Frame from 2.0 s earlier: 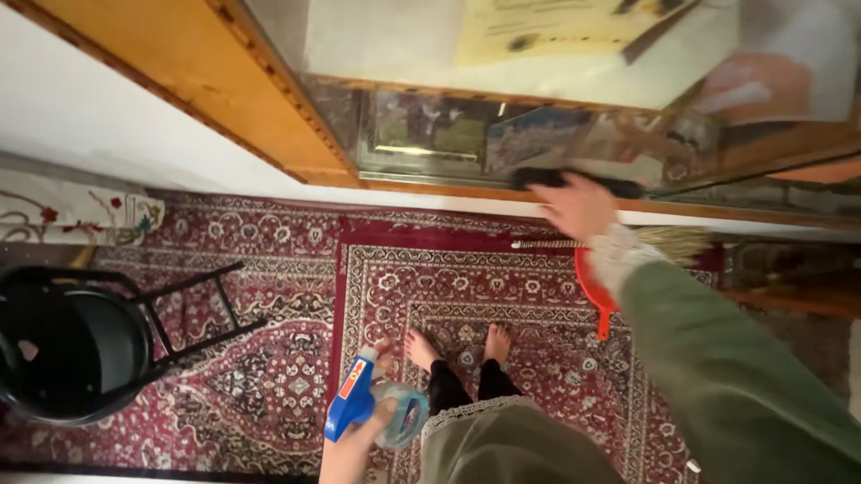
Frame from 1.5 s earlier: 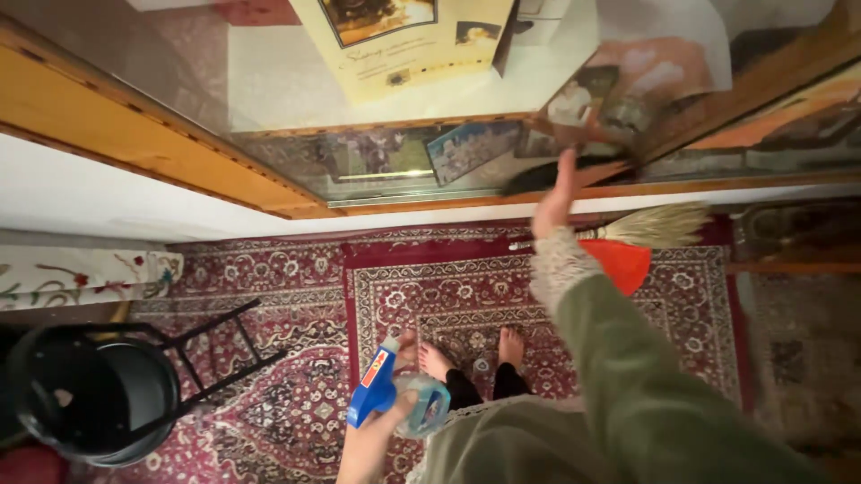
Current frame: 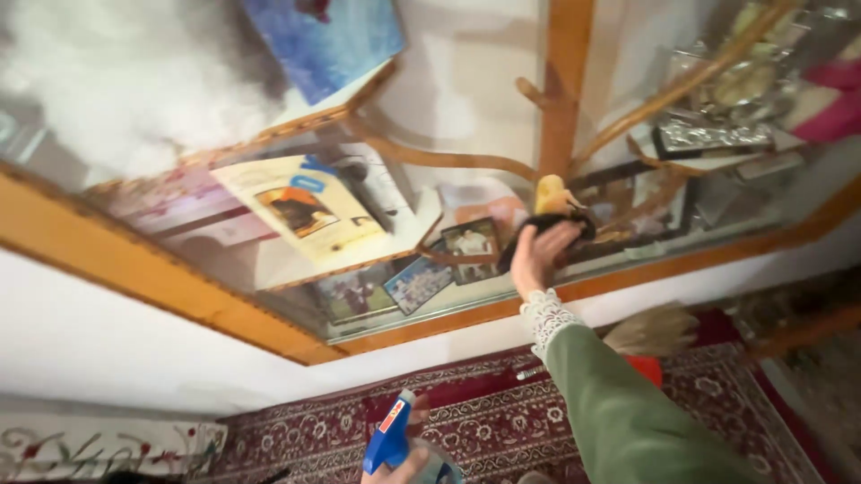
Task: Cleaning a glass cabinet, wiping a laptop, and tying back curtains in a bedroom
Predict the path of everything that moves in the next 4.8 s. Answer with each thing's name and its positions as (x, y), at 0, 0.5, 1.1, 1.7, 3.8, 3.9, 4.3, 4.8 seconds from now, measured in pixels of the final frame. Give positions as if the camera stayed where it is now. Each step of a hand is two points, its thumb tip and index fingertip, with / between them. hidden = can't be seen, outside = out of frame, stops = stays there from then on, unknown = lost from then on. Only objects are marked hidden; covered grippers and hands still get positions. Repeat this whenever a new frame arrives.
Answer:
spray bottle with blue trigger: (410, 454) (398, 433) (353, 355) (356, 333) hidden hidden outside outside
black cleaning cloth: (546, 233) (555, 246) outside outside outside outside (318, 369) (246, 479)
left hand: (427, 448)/(419, 407) (410, 409)/(400, 377) (386, 351)/(376, 327) (377, 310)/(375, 322) unknown
right hand: (536, 228)/(569, 225) (571, 237)/(575, 233) outside outside outside (70, 3)/outside (311, 355)/(306, 345) (226, 474)/(232, 466)

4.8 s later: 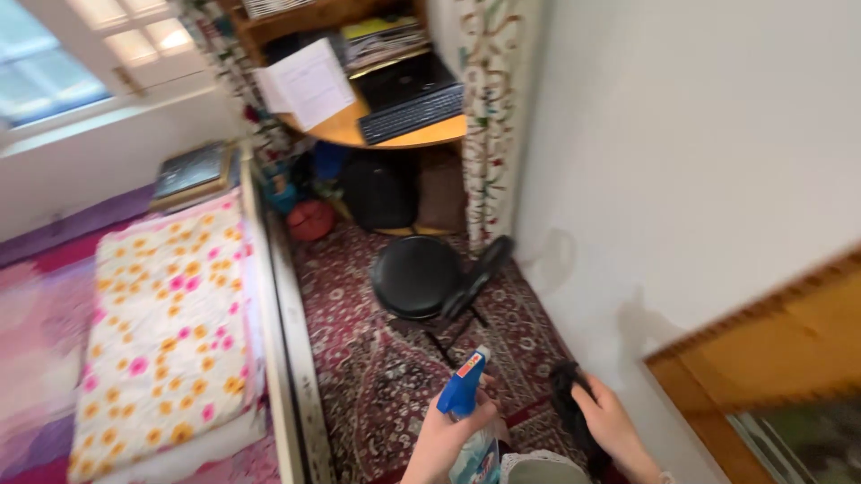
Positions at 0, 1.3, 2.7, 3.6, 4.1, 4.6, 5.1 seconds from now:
spray bottle with blue trigger: (470, 425) (169, 276) (158, 81) (207, 48) stops
black cleaning cloth: (570, 401) (261, 248) (177, 96) (212, 67) (214, 73) (211, 120) (242, 146)
left hand: (495, 400)/(492, 388) (180, 258)/(172, 256) (164, 80)/(161, 76) (158, 124)/(160, 124) (166, 133)/(173, 145) (219, 188)/(224, 194) (193, 169)/(192, 175)
right hand: (574, 383)/(568, 372) (249, 239)/(250, 244) (164, 102)/(166, 90) (205, 56)/(221, 44) (207, 63)/(227, 45) (211, 116)/(220, 108) (242, 140)/(246, 142)

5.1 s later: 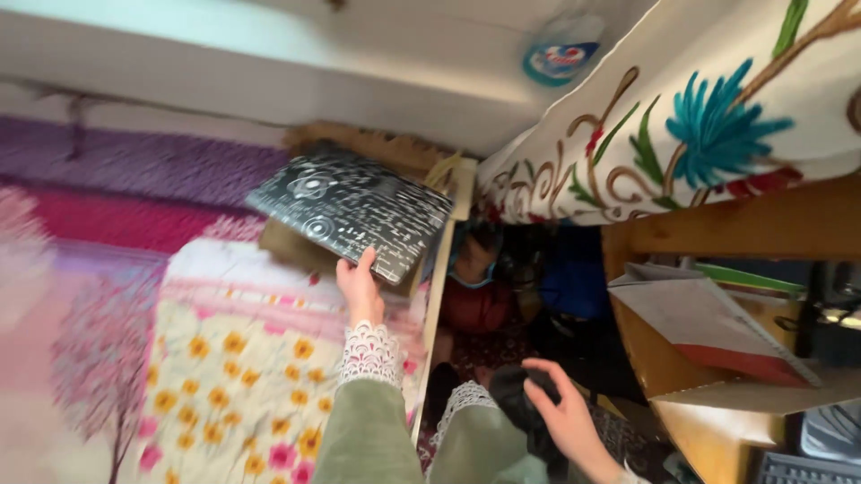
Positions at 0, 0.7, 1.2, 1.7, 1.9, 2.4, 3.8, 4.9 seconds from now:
black cleaning cloth: (522, 401) outside (305, 451) (395, 387) (394, 392) (396, 390) (379, 384) (413, 428)
laptop with black equation-patterned lid: (352, 210) (344, 392) (355, 386) (350, 397) (348, 403) (345, 418) (301, 430) (301, 430)
stack of printed papers: hidden hidden hidden hidden hidden (378, 408) (378, 408) (350, 430)
left hand: (372, 253)/(362, 256) outside (424, 442)/(372, 443) (415, 438)/(372, 425) (406, 449)/(379, 433) outside (364, 478)/(323, 473) outside
right hand: (528, 383)/(525, 364) outside/(336, 475) (325, 453)/(302, 452) (404, 401)/(391, 394) (396, 383)/(387, 366) (393, 402)/(383, 376) (367, 390)/(380, 354) (400, 431)/(406, 411)

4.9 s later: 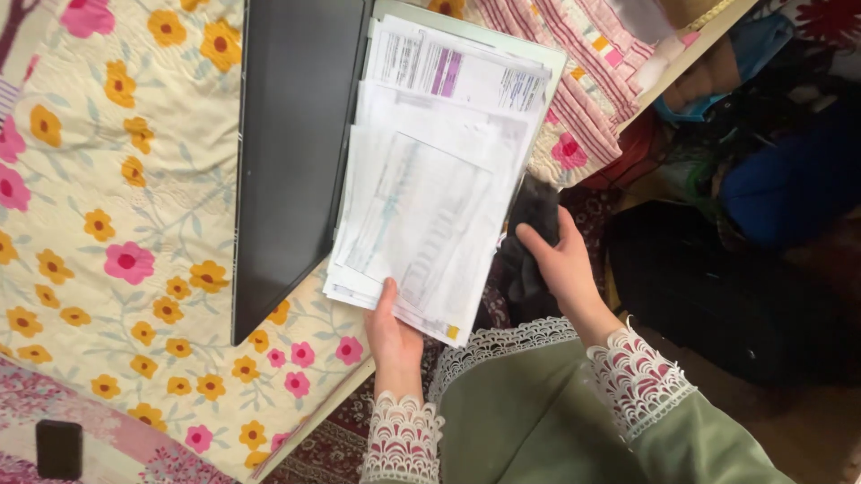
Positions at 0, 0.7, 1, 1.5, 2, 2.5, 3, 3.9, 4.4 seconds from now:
black cleaning cloth: (529, 235) (500, 225) (508, 214) (520, 296) (486, 84) (454, 78) (426, 73) (403, 187) (480, 92)
stack of printed papers: (433, 188) (432, 172) (434, 168) (443, 218) (322, 357) (295, 360) (286, 350) stops
left hand: (390, 274)/(386, 270) (398, 247)/(378, 245) (402, 241)/(379, 242) (393, 299)/(385, 293) (282, 411)/(255, 404) (282, 411)/(254, 413) (250, 370)/(206, 387) (249, 349)/(276, 294) (236, 345)/(273, 288)
right hand: (512, 229)/(524, 210) (494, 216)/(513, 175) (502, 187)/(497, 178) (496, 265)/(490, 234) (470, 118)/(492, 60) unknown

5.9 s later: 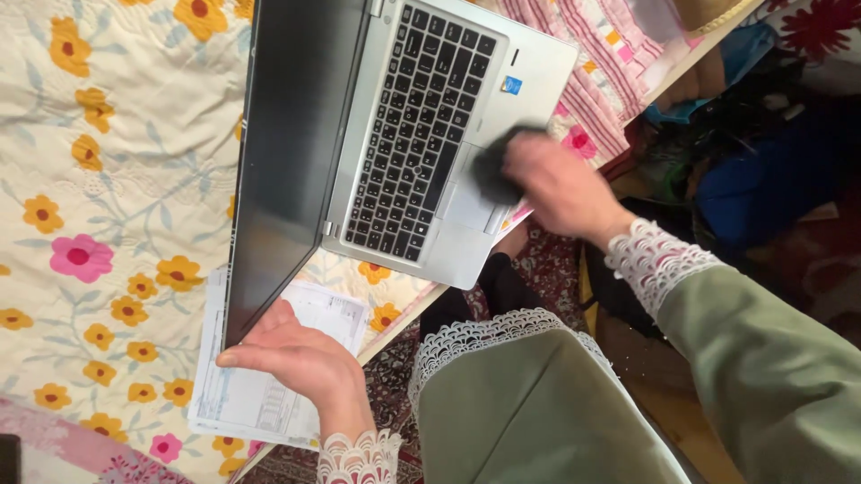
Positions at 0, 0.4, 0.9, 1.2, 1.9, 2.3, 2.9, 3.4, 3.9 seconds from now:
black cleaning cloth: (502, 167) (466, 120) (476, 109) (341, 151) (318, 123) (305, 103) (175, 229) (276, 226) (330, 41)
laptop with black equation-patterned lid: (358, 134) (353, 131) (355, 131) (356, 128) (365, 126) (358, 126) (351, 126) (354, 128) (358, 117)
left hand: (228, 368)/(275, 300) (229, 370)/(257, 296) (213, 362)/(251, 281) (180, 344)/(217, 269) (181, 339)/(218, 265) (188, 343)/(211, 268) (172, 329)/(220, 262) (140, 298)/(193, 253) (147, 289)/(206, 264)
right hand: (523, 183)/(510, 161) (490, 152)/(471, 106) (493, 140)/(471, 114) (369, 187)/(347, 157) (311, 135)/(340, 92) (280, 145)/(308, 106) (217, 246)/(196, 170) (291, 266)/(273, 228) (282, 47)/outside

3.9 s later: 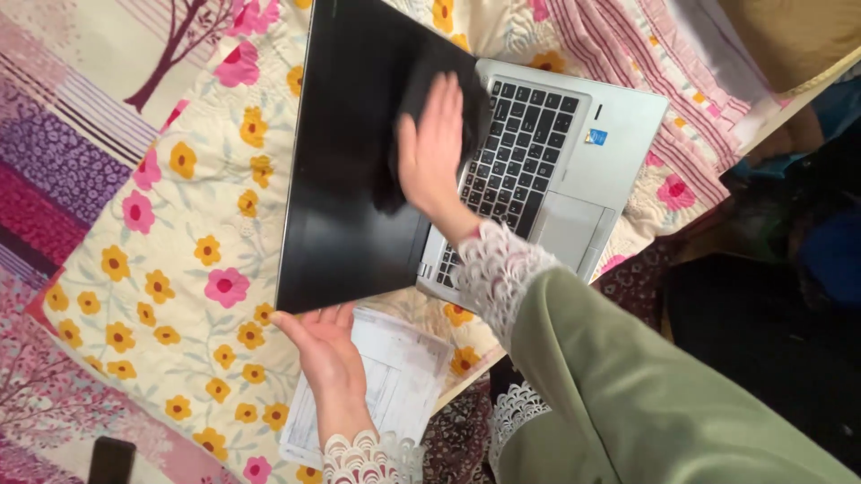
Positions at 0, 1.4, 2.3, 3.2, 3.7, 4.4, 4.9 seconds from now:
black cleaning cloth: (437, 114) (407, 269) (484, 88) (537, 280) (543, 329) (615, 459) (604, 277)
laptop with black equation-patterned lid: (451, 175) (447, 195) (437, 201) stops
stack of printed papers: (370, 390) (370, 390) (370, 390) (370, 390) (363, 408) (492, 368) (525, 202)
left hand: (274, 316)/(318, 299) (272, 316)/(322, 292) (278, 340)/(325, 306) (300, 422)/(264, 461) (351, 462)/(332, 466) (472, 458)/(432, 414) (485, 289)/(454, 298)
right hand: (399, 121)/(430, 78) (372, 306)/(399, 247) (450, 148)/(460, 89) (570, 295)/(542, 273) (574, 344)/(543, 334) (564, 407)/(538, 362) (571, 229)/(571, 212)

